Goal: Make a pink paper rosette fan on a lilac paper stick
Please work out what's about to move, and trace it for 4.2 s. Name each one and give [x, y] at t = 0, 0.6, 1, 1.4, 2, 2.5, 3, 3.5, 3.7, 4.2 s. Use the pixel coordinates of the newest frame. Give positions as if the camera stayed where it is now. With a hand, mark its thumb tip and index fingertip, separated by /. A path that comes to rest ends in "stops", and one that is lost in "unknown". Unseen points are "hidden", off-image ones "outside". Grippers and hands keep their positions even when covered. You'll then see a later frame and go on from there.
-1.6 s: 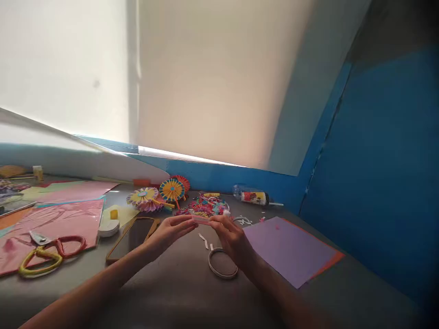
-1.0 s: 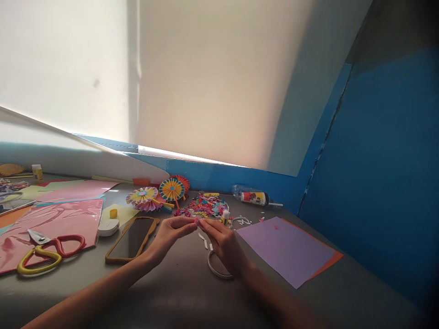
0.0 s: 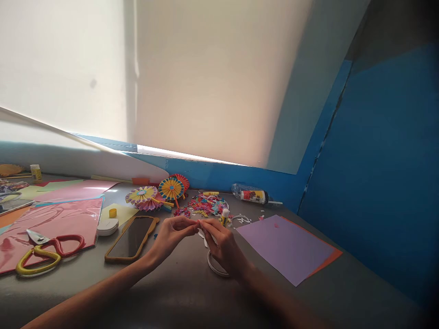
pink pleated paper: [198, 222] [197, 222] [200, 221] [196, 206] [199, 216] [183, 238] [204, 227] [208, 226] [209, 224] [216, 219]
left hand: [199, 227]/[201, 224] [200, 227]/[200, 224] [197, 223]/[199, 220] [184, 209]/[186, 207] [191, 218]/[193, 216] [187, 237]/[188, 234] [194, 225]/[197, 225] [190, 239]/[203, 236] [191, 237]/[204, 232] [185, 222]/[192, 222]
right hand: [206, 231]/[195, 221] [204, 231]/[194, 221] [207, 225]/[198, 222] [224, 209]/[219, 206] [214, 217]/[214, 222] [214, 221]/[213, 226] [214, 220]/[214, 215] [214, 218]/[213, 228] [216, 215]/[217, 224] [223, 209]/[223, 218]

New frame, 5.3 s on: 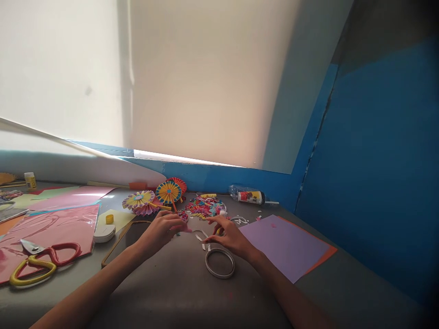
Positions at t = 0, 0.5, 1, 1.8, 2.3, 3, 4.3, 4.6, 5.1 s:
pink pleated paper: [185, 228] [182, 256] [181, 253] [172, 251] stops
lilac paper sheet: [284, 245] [284, 245] [284, 245] [283, 241] [263, 242] [197, 245] [202, 262] stops
left hand: [186, 229]/[190, 231] [189, 243]/[191, 244] [188, 234]/[191, 231] [184, 250]/[192, 235] [182, 243]/[189, 229] [190, 253]/[206, 236] [189, 222]/[194, 220] stops
right hand: [205, 242]/[205, 221] [199, 249]/[195, 242] [194, 250]/[188, 254] [261, 254]/[255, 240] unknown

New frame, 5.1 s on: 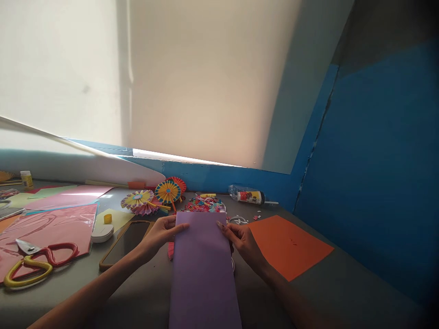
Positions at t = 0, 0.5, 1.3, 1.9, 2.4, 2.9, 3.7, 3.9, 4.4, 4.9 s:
lilac paper sheet: [203, 267] [206, 267] [207, 252] [209, 245] [213, 234] [221, 227] [208, 257] [209, 253] [219, 236] [197, 252]
right hand: [221, 225]/[227, 243] [221, 227]/[227, 244] [227, 220]/[231, 234] [232, 217]/[235, 232] [238, 214]/[241, 228] [248, 211]/[248, 224] [213, 240]/[195, 240] [226, 242]/[205, 241] [285, 209]/[271, 196] [209, 231]/[201, 236]

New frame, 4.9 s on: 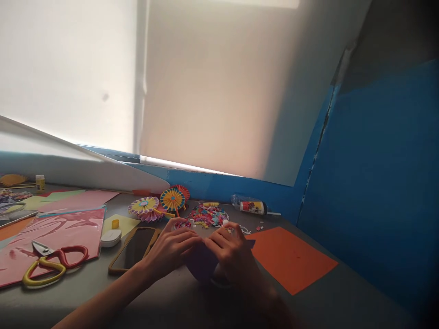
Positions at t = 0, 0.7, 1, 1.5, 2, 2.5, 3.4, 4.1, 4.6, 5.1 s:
lilac paper sheet: [204, 259] [233, 262] [221, 274] [212, 278] [204, 295] [202, 297] [200, 285] [208, 275] [205, 280] [208, 261]
left hand: [198, 243]/[204, 242] [200, 240]/[204, 226] [200, 241]/[200, 241] [193, 227]/[197, 248] [188, 274]/[196, 271] [203, 253]/[196, 266] [201, 246]/[197, 256] [197, 238]/[182, 247] [185, 258]/[182, 255] [185, 217]/[186, 221]
right hand: [215, 238]/[207, 244] [238, 217]/[230, 217] [210, 265]/[215, 218] [222, 250]/[221, 211] [220, 248]/[211, 240] [207, 260]/[205, 264] [203, 246]/[203, 252] [221, 229]/[221, 233] [243, 265]/[231, 243] [249, 236]/[240, 234]

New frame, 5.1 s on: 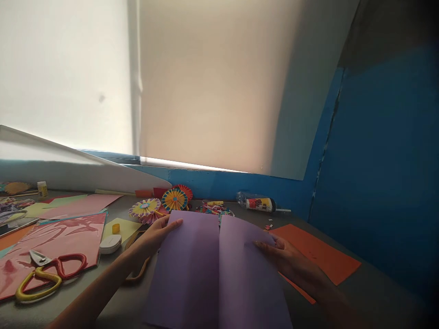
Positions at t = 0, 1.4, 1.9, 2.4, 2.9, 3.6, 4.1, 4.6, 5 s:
lilac paper sheet: [213, 270] [193, 239] [180, 227] [206, 255] [212, 262] [210, 285] [205, 252] [206, 264] [205, 261]
lilac paper half sheet: hidden [259, 253] [277, 252] [294, 263] [301, 270] stops
left hand: [185, 221]/[187, 224] [175, 214]/[173, 216] [162, 204]/[161, 209] [189, 230]/[192, 226] [194, 249]/[203, 236] [203, 265]/[211, 249] [203, 241]/[203, 233] [199, 232]/[203, 231] [200, 233]/[201, 234]
right hand: [257, 239]/[247, 236] [281, 231]/[269, 233] [304, 225]/[303, 224] [299, 231]/[307, 226] [224, 237]/[221, 231] [221, 240]/[211, 233] [219, 236]/[221, 225] [221, 234]/[227, 243] [220, 235]/[224, 244]

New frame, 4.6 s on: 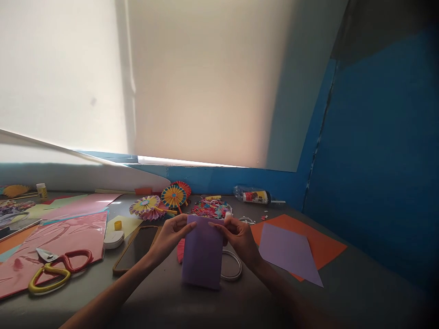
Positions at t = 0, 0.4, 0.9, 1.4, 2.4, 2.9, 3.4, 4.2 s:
lilac paper sheet: [204, 251] [203, 249] [200, 261] [202, 252] [215, 230] [229, 219] [207, 222] [215, 231]
left hand: [197, 223]/[201, 223] [197, 224]/[199, 225] [192, 218]/[190, 230] [195, 225]/[190, 239] [200, 235]/[201, 246] [193, 236]/[201, 235] [183, 231]/[196, 226] [192, 229]/[198, 227]
right hand: [217, 224]/[223, 233] [216, 225]/[220, 234] [216, 226]/[222, 238] [219, 226]/[224, 238] [237, 212]/[237, 223] [213, 233]/[200, 229] [242, 215]/[228, 211] [231, 217]/[227, 218]

